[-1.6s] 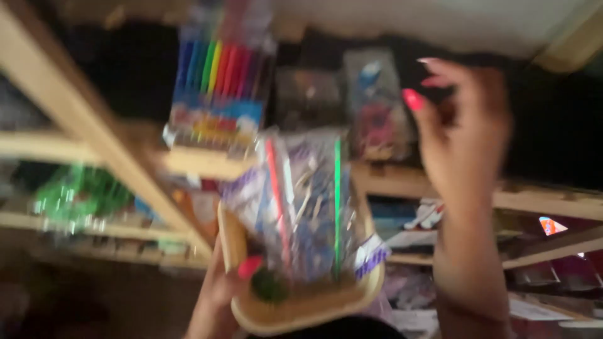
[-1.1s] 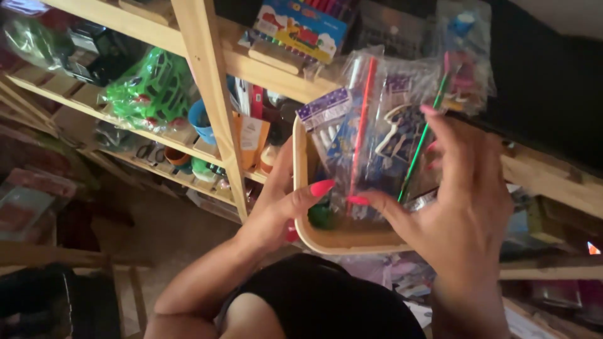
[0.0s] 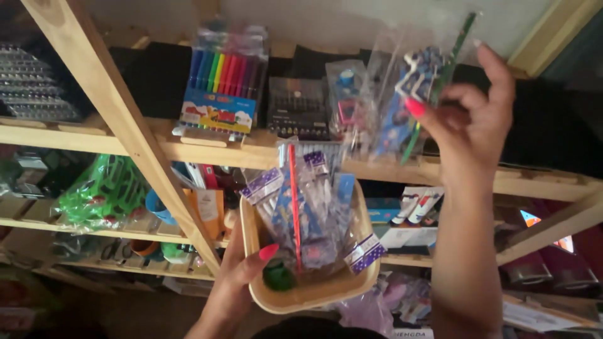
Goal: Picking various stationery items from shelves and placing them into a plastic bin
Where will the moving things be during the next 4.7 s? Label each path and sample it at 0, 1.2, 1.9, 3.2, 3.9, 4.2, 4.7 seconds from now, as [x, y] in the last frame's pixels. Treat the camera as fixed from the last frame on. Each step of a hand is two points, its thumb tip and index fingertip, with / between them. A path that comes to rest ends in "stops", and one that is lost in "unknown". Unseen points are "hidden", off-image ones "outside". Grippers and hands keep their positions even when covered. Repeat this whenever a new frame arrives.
beige plastic bin: [309, 245] [299, 234] [335, 256] [332, 252] [284, 221] [308, 224] [381, 230]
bagged stationery set with green pencil: [415, 94] [363, 110] [363, 110] hidden hidden hidden hidden
bagged stationery set with red pencil: [303, 209] [293, 204] [349, 216] [366, 72] [350, 104] stops
pack of blue pens: [269, 202] [260, 189] [316, 215] [307, 236] [261, 202] [283, 199] [354, 201]
pack of blue pens: hidden hidden hidden [330, 222] [287, 196] [308, 188] [384, 190]
pack of blue pens: hidden hidden hidden [346, 212] [304, 188] [326, 179] [402, 185]
empty clear wrapper with purple label: [363, 247] [354, 235] hidden [393, 262] [340, 233] [362, 223] [434, 236]
pack of blue patterned pencils: [316, 165] [313, 155] [377, 187] [336, 175] [297, 149] [317, 140] [395, 142]
blue rulers: [343, 198] [336, 187] hidden [370, 215] [323, 194] [346, 183] [424, 186]
left hand: [274, 250]/[264, 196] [264, 235]/[258, 191] [306, 257]/[308, 205] [296, 270]/[280, 210] [239, 220]/[248, 182] [269, 224]/[268, 177] [343, 233]/[329, 186]
right hand: [410, 104]/[480, 50] [411, 98]/[409, 86] [332, 264]/[375, 198] [375, 69]/[413, 13] [358, 79]/[380, 33] [387, 104]/[404, 73] [402, 227]/[423, 178]

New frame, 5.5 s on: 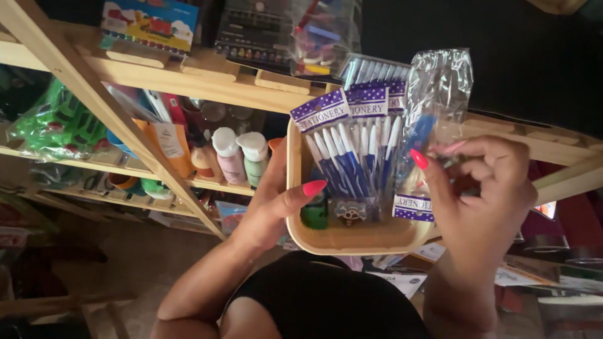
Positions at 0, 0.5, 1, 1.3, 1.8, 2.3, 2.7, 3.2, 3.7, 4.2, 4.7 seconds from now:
beige plastic bin: [360, 184] [367, 178] [373, 177] [380, 181] [395, 185] [381, 189] [362, 193] [344, 188] [334, 177] [349, 176] [359, 186]
pack of blue pens: [335, 149] [345, 145] [353, 146] [356, 147] [376, 148] [482, 45] [466, 19] [406, 3] [381, 37] stops
pack of blue pens: [369, 143] [378, 138] [386, 141] [389, 143] [413, 101] [374, 161] [358, 170] [339, 165] [331, 157] [348, 158] [361, 152]
pack of blue pens: [392, 139] [401, 133] [409, 133] [411, 136] [406, 150] [402, 163] [382, 163] [361, 153] [353, 143] [368, 148] hidden
empty clear wrapper with purple label: [432, 137] [437, 152] [411, 198] [419, 207] [428, 247] [417, 258] [408, 266] [386, 232] [375, 219] [398, 251] [405, 265]
pack of blue patterned pencils: [377, 75] [395, 70] [406, 77] [415, 81] [428, 85] [393, 93] [390, 119] [368, 111] [357, 101] [369, 95] [375, 98]
blue rulers: [416, 146] [427, 135] [430, 136] [440, 137] [464, 127] [428, 163] [408, 168] [388, 159] [377, 147] [393, 143] [396, 150]
left hand: [315, 186]/[315, 130] [324, 179]/[318, 117] [335, 179]/[326, 112] [338, 181]/[333, 119] [357, 188]/[339, 126] [332, 190]/[332, 138] [313, 192]/[315, 144] [298, 181]/[302, 144] [289, 167]/[297, 134] [306, 174]/[305, 134] [316, 187]/[314, 141]
right hand: [418, 150]/[463, 147] [420, 156]/[434, 152] [405, 205]/[428, 216] [423, 166]/[433, 161] [376, 167]/[405, 116] [455, 62]/[546, 0] [479, 5]/outside [406, 1]/outside [379, 25]/outside [344, 171]/[378, 109] [362, 147]/[391, 98]

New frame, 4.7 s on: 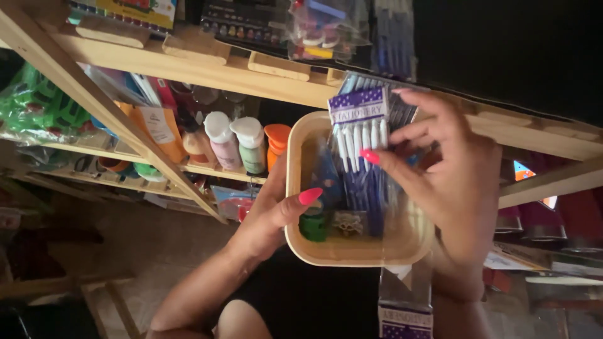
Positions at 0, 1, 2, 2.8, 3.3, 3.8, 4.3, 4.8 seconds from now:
beige plastic bin: [360, 190] [363, 189] [350, 189] [359, 182] [403, 195] [419, 196] [417, 201] [414, 207]
pack of blue pens: [364, 151] [373, 133] [412, 4] [398, 37] stops
pack of blue pens: hidden hidden [345, 167] [353, 158] [400, 165] [414, 168] [409, 166] [411, 177]
empty clear wrapper with purple label: [407, 278] [408, 265] hidden [395, 256] [456, 286] [474, 267] [428, 236] [412, 238]
pack of blue patterned pencils: [382, 94] hidden [373, 115] [386, 107] [438, 113] [450, 112] [452, 118] [448, 135]
blue rulers: [401, 152] [407, 168] [396, 165] [406, 155] [460, 165] [475, 165] [472, 173] [466, 183]
left hand: [315, 193]/[312, 138] [315, 191]/[315, 135] [292, 178]/[304, 134] [308, 178]/[314, 127] [352, 185]/[351, 134] [364, 189]/[363, 142] [370, 203]/[360, 143] [372, 205]/[365, 150]
right hand: [366, 149]/[400, 95] [392, 117]/[431, 72] outside [470, 55]/[463, 35] [479, 311]/[433, 222] [459, 278]/[455, 247] [407, 255]/[409, 237] [408, 252]/[405, 220]

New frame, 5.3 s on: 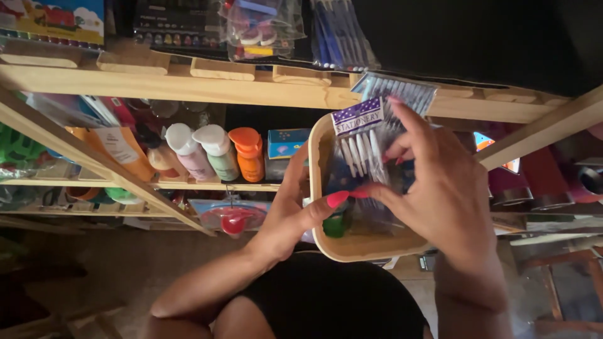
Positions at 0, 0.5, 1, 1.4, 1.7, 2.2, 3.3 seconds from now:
beige plastic bin: [373, 188] [358, 182] [349, 185] [344, 184] [340, 181] [341, 174] [351, 192]
pack of blue pens: [363, 158] [344, 151] [336, 160] [332, 157] [327, 152] [356, 145] [340, 162]
empty clear wrapper with purple label: [367, 207] [370, 194] [414, 194] [414, 192] [382, 175] [375, 206] [345, 212]
pack of blue patterned pencils: [396, 104] [374, 107] [365, 107] [360, 104] [355, 99] [341, 105] [367, 103]
blue rulers: [413, 154] [406, 147] [396, 156] [395, 150] [391, 141] [390, 136] hidden
left hand: [339, 198]/[321, 137] [320, 189]/[304, 133] [310, 196]/[297, 135] [306, 197]/[295, 139] [300, 192]/[288, 135] [302, 187]/[289, 133] [311, 211]/[298, 142]
right hand: [355, 193]/[399, 101] [377, 225]/[365, 178] [443, 176]/[440, 171] [431, 162]/[472, 148] [419, 161]/[412, 168] [375, 223]/[373, 199] [338, 172]/[372, 93]

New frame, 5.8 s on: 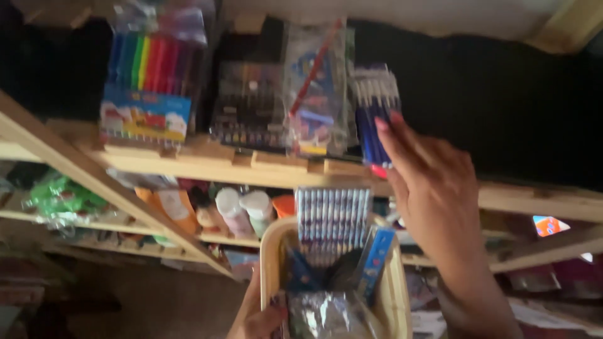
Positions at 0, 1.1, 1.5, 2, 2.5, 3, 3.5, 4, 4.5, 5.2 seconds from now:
beige plastic bin: [334, 292] [406, 328] [395, 313] [393, 309] [391, 309] [391, 296] [377, 279] [392, 299] [393, 294] [405, 288]
empty clear wrapper with purple label: [325, 315] outside [378, 338] [378, 333] [375, 333] [374, 319] [366, 305] [381, 324] [384, 321] [398, 318]
pack of blue patterned pencils: [333, 226] [441, 249] [504, 226] [555, 199] [549, 228] [461, 274] [439, 256] [520, 208] [455, 111] [441, 131]
blue rulers: [375, 264] [453, 286] [447, 278] [419, 263] [415, 270] [413, 271] [411, 273] [409, 274] [411, 253] [423, 243]
left hand: [281, 315]/[279, 256] outside/[356, 262] [334, 338]/[345, 259] [335, 332]/[344, 256] [333, 331]/[342, 249] [332, 320]/[340, 243] [326, 310]/[327, 233] [338, 322]/[344, 254] [343, 314]/[343, 239] [355, 316]/[346, 237]
right hand: [391, 165]/[381, 124] [454, 231]/[453, 202] [577, 226]/outside outside outside [468, 242]/[514, 204] [433, 287]/[583, 223] [550, 229]/outside [492, 101]/[498, 63] [444, 260]/[472, 236]

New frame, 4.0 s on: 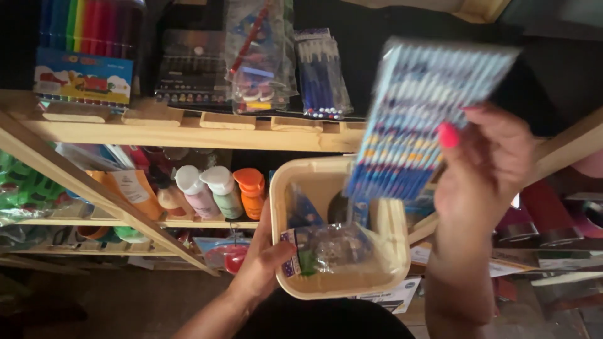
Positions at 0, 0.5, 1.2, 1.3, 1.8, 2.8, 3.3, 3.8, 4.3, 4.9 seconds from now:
beige plastic bin: [339, 228] [337, 219] [348, 216] [362, 228] [387, 261] hidden hidden [380, 214] [415, 205] [441, 222]
empty clear wrapper with purple label: [330, 250] [330, 242] [343, 241] [355, 253] [382, 289] hidden hidden [374, 238] [407, 229] [519, 173]
pack of blue patterned pencils: [424, 121] [384, 61] [377, 85] stops
blue rulers: [358, 215] [358, 194] [369, 186] [379, 193] [438, 209] [456, 73] [418, 93] stops
left hand: [292, 251]/[296, 196] [292, 237]/[294, 181] [305, 242]/[297, 179] [318, 255]/[310, 188] [339, 292]/[335, 219] unknown
right hand: [445, 133]/[483, 113] [412, 49]/[413, 13] [374, 180]/[396, 156] [370, 201]/[403, 159] [451, 213]/[465, 189] [472, 43]/[490, 11] [454, 71]/[447, 43] [437, 97]/[429, 83] [428, 205]/[430, 181] [527, 190]/[556, 193]

